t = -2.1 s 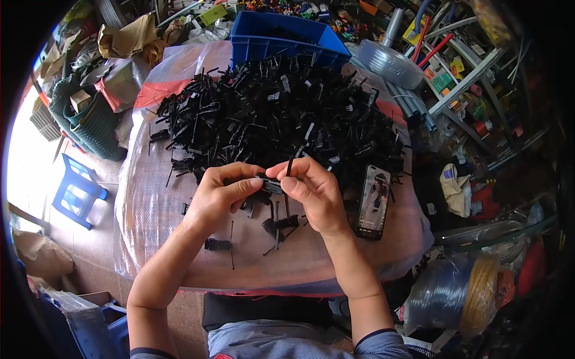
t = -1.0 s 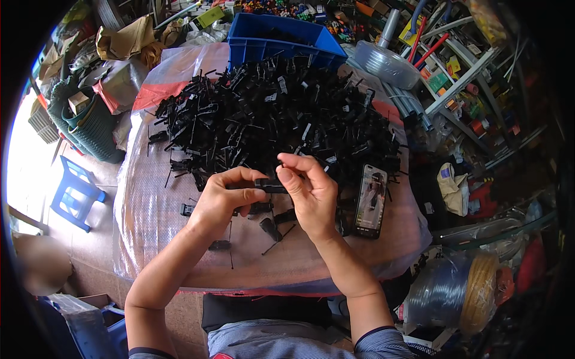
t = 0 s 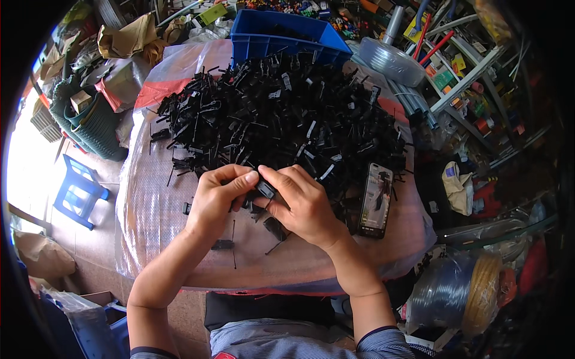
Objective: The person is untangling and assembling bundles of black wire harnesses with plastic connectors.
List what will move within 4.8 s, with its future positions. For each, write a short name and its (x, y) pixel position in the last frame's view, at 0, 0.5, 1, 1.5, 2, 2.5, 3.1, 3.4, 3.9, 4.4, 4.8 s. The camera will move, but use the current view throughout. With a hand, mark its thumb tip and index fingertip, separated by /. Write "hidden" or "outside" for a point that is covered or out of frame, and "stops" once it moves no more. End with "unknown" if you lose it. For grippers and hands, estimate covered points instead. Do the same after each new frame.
black plastic connector with thin leads: (265, 188) (261, 181) (212, 159) (233, 187) hidden hidden hidden hidden hidden hidden hidden
black plastic connector with thin leads: (224, 244) (224, 244) (224, 244) (269, 197) (246, 165) (256, 180) (255, 175) (264, 184) (231, 169) hidden hidden
black plastic connector with thin leads: (258, 207) (258, 207) (258, 207) (258, 207) (258, 207) (258, 207) (258, 207) (258, 207) (258, 207) (271, 189) (271, 179)
left hand: (255, 174)/(255, 178) (265, 182)/(264, 183) (203, 138)/(206, 137) (263, 197)/(267, 184) (252, 174)/(245, 172) (265, 193)/(261, 177) (245, 163)/(246, 171) (268, 187)/(263, 188) (238, 163)/(232, 167) (271, 189)/(269, 185) (257, 181)/(261, 172)
right hand: (267, 200)/(264, 160) (268, 191)/(266, 168) (240, 230)/(237, 203) (281, 197)/(273, 188) (301, 156)/(287, 157) (277, 180)/(277, 173) (264, 203)/(263, 164) (270, 189)/(266, 166) (266, 198)/(263, 164) (274, 197)/(273, 180) (290, 169)/(299, 142)

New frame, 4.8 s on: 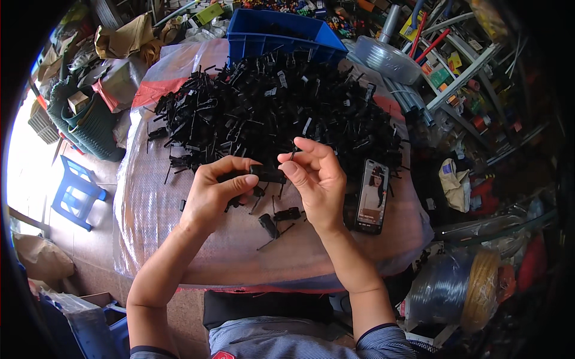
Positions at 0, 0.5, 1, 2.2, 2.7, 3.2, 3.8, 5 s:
black plastic connector with thin leads: (268, 173) (254, 181) (256, 179) (243, 82) hidden hidden hidden hidden
black plastic connector with thin leads: (287, 215) (287, 215) hidden (283, 207) (283, 168) (273, 174) (260, 180) hidden
left hand: (254, 177)/(258, 168) (263, 188)/(260, 178) (243, 162)/(246, 165) (234, 58)/(247, 68) (283, 157)/(283, 163) (261, 179)/(267, 167) (264, 188)/(259, 175) (246, 181)/(252, 166)
right hand: (286, 165)/(296, 138) (272, 182)/(274, 179) (258, 202)/(257, 164) (280, 200)/(278, 188) (278, 172)/(284, 158) (294, 156)/(298, 144) (280, 177)/(271, 175) (283, 191)/(287, 168)

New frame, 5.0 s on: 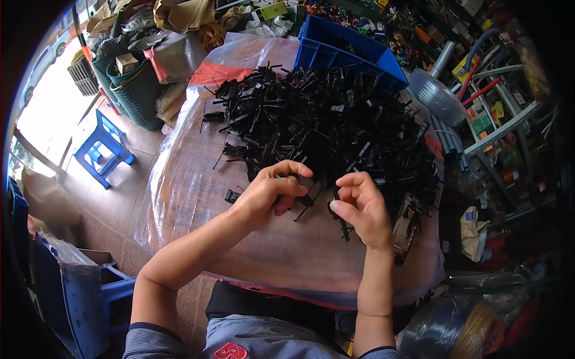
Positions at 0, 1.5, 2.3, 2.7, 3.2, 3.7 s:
black plastic connector with thin leads: (304, 201) (303, 197) (311, 193) (301, 190) (281, 170) hidden
black plastic connector with thin leads: hidden hidden hidden hidden (304, 200) (315, 193)
left hand: (301, 188)/(308, 175) (315, 205)/(313, 192) (310, 186)/(309, 196) (314, 196)/(305, 186) (291, 182)/(294, 162) (307, 188)/(308, 175)
right hand: (333, 206)/(341, 185) (322, 198)/(321, 193) (310, 200)/(316, 177) (312, 198)/(316, 179) (307, 204)/(309, 190) (319, 202)/(317, 191)

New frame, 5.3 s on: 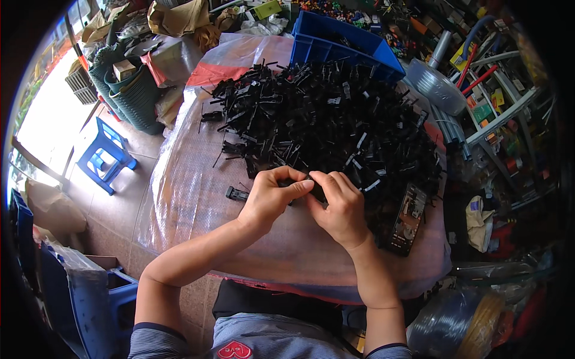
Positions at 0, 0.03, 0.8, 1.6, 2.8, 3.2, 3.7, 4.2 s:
black plastic connector with thin leads: (313, 187) (313, 187) (313, 51) hidden hidden hidden hidden hidden
black plastic connector with thin leads: hidden hidden hidden (331, 169) (309, 177) (309, 181) (302, 177) (283, 170)
left hand: (309, 181)/(305, 181) (310, 183)/(306, 182) (317, 30)/(314, 34) (312, 186)/(320, 153) (306, 183)/(304, 171) (302, 173)/(302, 178) (306, 183)/(302, 181) (286, 178)/(290, 160)
right hand: (313, 190)/(316, 172) (312, 191)/(316, 173) (286, 218)/(275, 206) (345, 174)/(344, 167) (318, 183)/(315, 175) (311, 191)/(318, 166) (308, 189)/(310, 170) (302, 215)/(308, 196)

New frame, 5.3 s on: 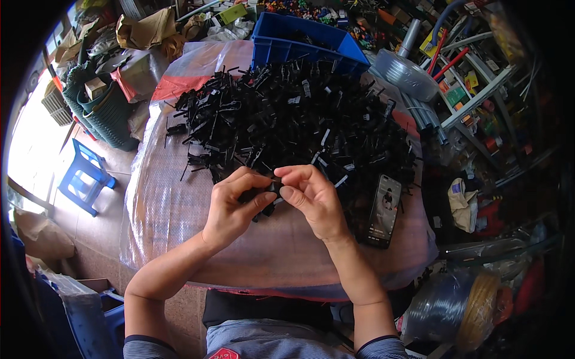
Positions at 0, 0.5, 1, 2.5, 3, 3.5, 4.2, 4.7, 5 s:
black plastic connector with thin leads: (264, 211) (264, 211) hidden (268, 183) (273, 195) (271, 191) (230, 189) (237, 179) hidden
black plastic connector with thin leads: hidden hidden hidden hidden hidden hidden (265, 205) (284, 188) (287, 186)
left hand: (272, 197)/(269, 184) (259, 171)/(259, 175) (278, 192)/(272, 187) (270, 193)/(267, 184) (272, 202)/(271, 188) (270, 189)/(267, 190) (243, 165)/(235, 170) (253, 183)/(261, 162) (273, 205)/(286, 188)
right hand: (286, 186)/(282, 183) (277, 207)/(277, 173) (279, 195)/(279, 177) (282, 188)/(278, 180) (289, 186)/(284, 188) (273, 200)/(272, 176) (280, 208)/(273, 192) (305, 180)/(298, 176) (305, 177)/(298, 175)

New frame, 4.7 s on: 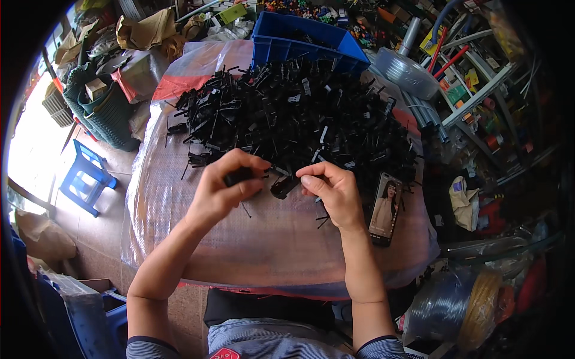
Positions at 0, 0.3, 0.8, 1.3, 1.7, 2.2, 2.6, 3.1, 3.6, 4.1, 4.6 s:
black plastic connector with thin leads: (237, 177) hidden hidden hidden (230, 199) (220, 187) (213, 178) (212, 183) (246, 215) (241, 206) hidden
black plastic connector with thin leads: (284, 186) (287, 184) (279, 179) (272, 188) (264, 184) (270, 192) (232, 160) (223, 174) hidden hidden hidden
black plastic connector with thin leads: hidden hidden hidden hidden hidden hidden (244, 192) (259, 204) (279, 186) (276, 177) (285, 185)
left hand: (253, 181)/(261, 160) (273, 203)/(286, 186) (267, 185)/(263, 174) (275, 194)/(275, 182) (253, 164)/(255, 171) (273, 189)/(268, 190) (218, 143)/(218, 146) (220, 149)/(226, 145) (266, 187)/(278, 188) (269, 179)/(266, 180) (275, 192)/(270, 185)
right hand: (305, 178)/(299, 174) (305, 175)/(298, 173) (295, 179)/(297, 163) (285, 185)/(283, 186) (269, 215)/(268, 179) (274, 199)/(275, 177) (315, 164)/(319, 146) (262, 209)/(255, 199) (281, 195)/(286, 186) (313, 169)/(299, 154) (296, 177)/(297, 160)

